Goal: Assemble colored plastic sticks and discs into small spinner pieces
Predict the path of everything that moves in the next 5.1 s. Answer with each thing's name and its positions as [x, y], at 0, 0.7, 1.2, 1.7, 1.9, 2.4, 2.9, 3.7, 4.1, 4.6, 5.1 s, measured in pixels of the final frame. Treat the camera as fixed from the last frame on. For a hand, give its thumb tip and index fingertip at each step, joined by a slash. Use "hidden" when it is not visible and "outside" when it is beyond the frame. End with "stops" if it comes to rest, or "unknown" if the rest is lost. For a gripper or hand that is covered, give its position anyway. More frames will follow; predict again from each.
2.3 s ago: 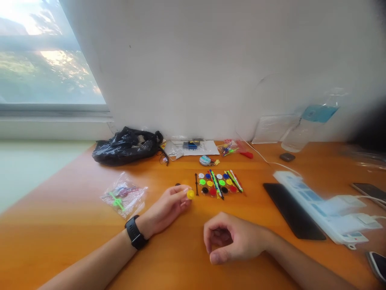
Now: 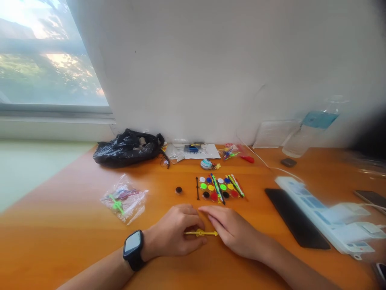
black plastic disc: [179, 189] [179, 189] [179, 189] [179, 189] [179, 189] [180, 192] [185, 192] stops
black plastic arrow stick: [197, 188] [197, 188] [197, 188] [197, 188] [197, 188] [197, 188] [196, 187] [196, 190] [198, 195] [200, 200] [201, 202]
left hand: [207, 240]/[203, 237] [198, 237]/[197, 236] [197, 239]/[194, 241] [196, 223]/[197, 219] [181, 201]/[186, 194] [183, 196]/[185, 195] [188, 196]/[188, 194] [186, 195]/[189, 191] stops
right hand: [208, 216]/[198, 215] [205, 236]/[207, 235] [203, 240]/[210, 242] [205, 210]/[202, 217] [204, 214]/[198, 210] [202, 219]/[197, 200] [204, 217]/[198, 201] [203, 214]/[198, 206] [205, 213]/[201, 214] [206, 215]/[200, 210] [208, 216]/[200, 212]

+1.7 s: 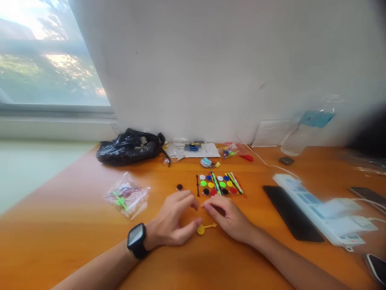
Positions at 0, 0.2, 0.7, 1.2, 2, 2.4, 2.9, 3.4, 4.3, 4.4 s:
black plastic disc: [179, 187] [179, 187] [181, 189] [186, 188] stops
black plastic arrow stick: [198, 185] [198, 185] [198, 185] [197, 184] [197, 186] [198, 192] [200, 196] [201, 198] [199, 204] [199, 204]
left hand: [196, 218]/[197, 214] [182, 197]/[187, 190] [184, 193]/[186, 192] [188, 193]/[189, 191] [187, 192]/[189, 188] stops
right hand: [205, 206]/[203, 212] [204, 209]/[199, 206] [202, 214]/[198, 197] [204, 212]/[198, 198] [203, 209]/[199, 203] [206, 208]/[201, 209] [206, 211]/[200, 205] [208, 211]/[200, 208] [207, 213]/[198, 209] [207, 214]/[197, 211]

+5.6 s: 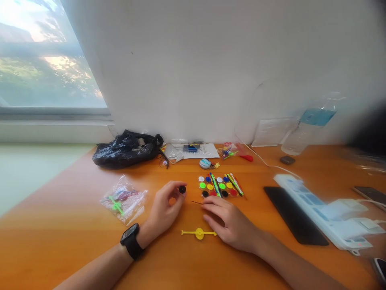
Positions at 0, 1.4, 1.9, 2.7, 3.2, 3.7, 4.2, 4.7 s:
black plastic disc: [182, 189] [197, 207] [197, 208] [199, 212] [201, 215] [196, 207] [188, 199] [188, 215]
black plastic arrow stick: [202, 204] [205, 211] [199, 212] [199, 214] [201, 219] [198, 213] [190, 200] [189, 216]
left hand: [184, 193]/[187, 187] [199, 215]/[205, 203] [198, 216]/[205, 204] [198, 217]/[206, 211] [198, 211]/[204, 210] [198, 208]/[200, 204] [190, 198]/[188, 197] [189, 214]/[183, 212]
right hand: [208, 217]/[199, 209] [209, 215]/[203, 212] [210, 216]/[202, 215] [209, 215]/[206, 219] [211, 215]/[210, 219] [220, 212]/[227, 182] [233, 203]/[232, 230] [227, 202]/[226, 227]

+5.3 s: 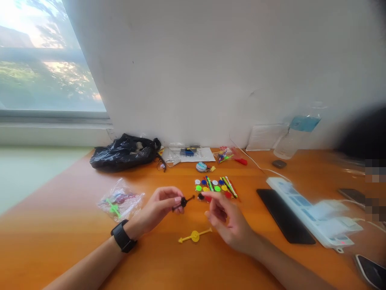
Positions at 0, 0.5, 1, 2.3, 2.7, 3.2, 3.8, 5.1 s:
yellow arrow spinner: [195, 236] [195, 236] [195, 236] [195, 236] [195, 236] [195, 236] [195, 236] [198, 223]
black plastic disc: [183, 201] [186, 208] [187, 203] [186, 227] [185, 218] [180, 202] [181, 200] [181, 199]
black plastic arrow stick: [184, 202] [189, 209] [189, 203] [189, 226] [187, 220] [182, 204] [182, 201] [182, 198]
left hand: [184, 201]/[183, 199] [187, 206]/[187, 206] [188, 204]/[187, 201] [189, 224]/[182, 225] [186, 215]/[178, 216] [181, 199]/[175, 202] [182, 197]/[177, 198] [181, 202]/[179, 196]
right hand: [207, 214]/[202, 197] [201, 233]/[189, 206] [212, 197]/[204, 186] [209, 200]/[215, 221] [210, 200]/[215, 219] [207, 205]/[215, 219] [205, 206]/[215, 220] [200, 229]/[205, 227]

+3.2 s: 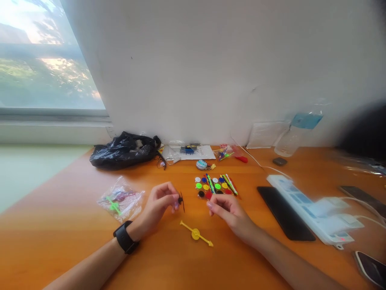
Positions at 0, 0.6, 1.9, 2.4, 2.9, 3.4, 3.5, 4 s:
yellow arrow spinner: [195, 234] [195, 234] [198, 220] stops
black plastic disc: [180, 200] [181, 198] [181, 196] [182, 196] [191, 204] [186, 196] [186, 196] [186, 201]
black plastic arrow stick: [182, 201] [182, 199] [182, 196] [183, 196] [192, 206] [187, 196] [188, 198] [188, 202]
left hand: [181, 196]/[175, 199] [182, 195]/[177, 196] [181, 199]/[178, 194] [181, 198]/[179, 194] [191, 203]/[188, 200] [186, 194]/[183, 192] [187, 196]/[184, 194] [190, 200]/[185, 199]
right hand: [207, 203]/[215, 216] [206, 204]/[215, 217] [200, 226]/[205, 224] [199, 224]/[200, 224] [210, 209]/[205, 196] [233, 185]/[228, 220] [232, 187]/[226, 221] [232, 186]/[225, 216]

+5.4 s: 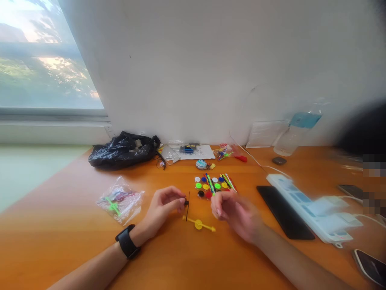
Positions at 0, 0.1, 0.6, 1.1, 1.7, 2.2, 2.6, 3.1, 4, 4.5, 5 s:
yellow arrow spinner: [198, 224] [198, 224] [198, 224] [198, 224] [198, 224] [200, 222] [198, 210] [197, 207] [192, 205] [189, 207] [186, 210]
black plastic disc: [186, 202] [184, 200] [181, 193] [196, 203] [205, 193] [200, 203] [199, 200] [196, 201] [195, 201] [193, 203] [190, 208]
black plastic arrow stick: [188, 205] [186, 202] [183, 192] [197, 203] [206, 198] [199, 203] [198, 201] [196, 203] [195, 204] [192, 204] [188, 209]
left hand: [188, 200]/[184, 201] [185, 198]/[183, 198] [182, 191]/[181, 193] [195, 208]/[191, 204] [190, 214]/[195, 203] [195, 225]/[195, 221] [191, 208]/[194, 210] [193, 204]/[188, 202] [190, 199]/[186, 197] [172, 198]/[175, 184] [109, 206]/[127, 183]
right hand: [229, 189]/[223, 215] [225, 190]/[221, 215] [203, 204]/[210, 214] [208, 202]/[204, 215] [204, 201]/[208, 204] [202, 205]/[206, 214] [204, 203]/[205, 210] [201, 204]/[203, 210] [202, 206]/[206, 213] [201, 209]/[203, 214] [197, 211]/[200, 216]

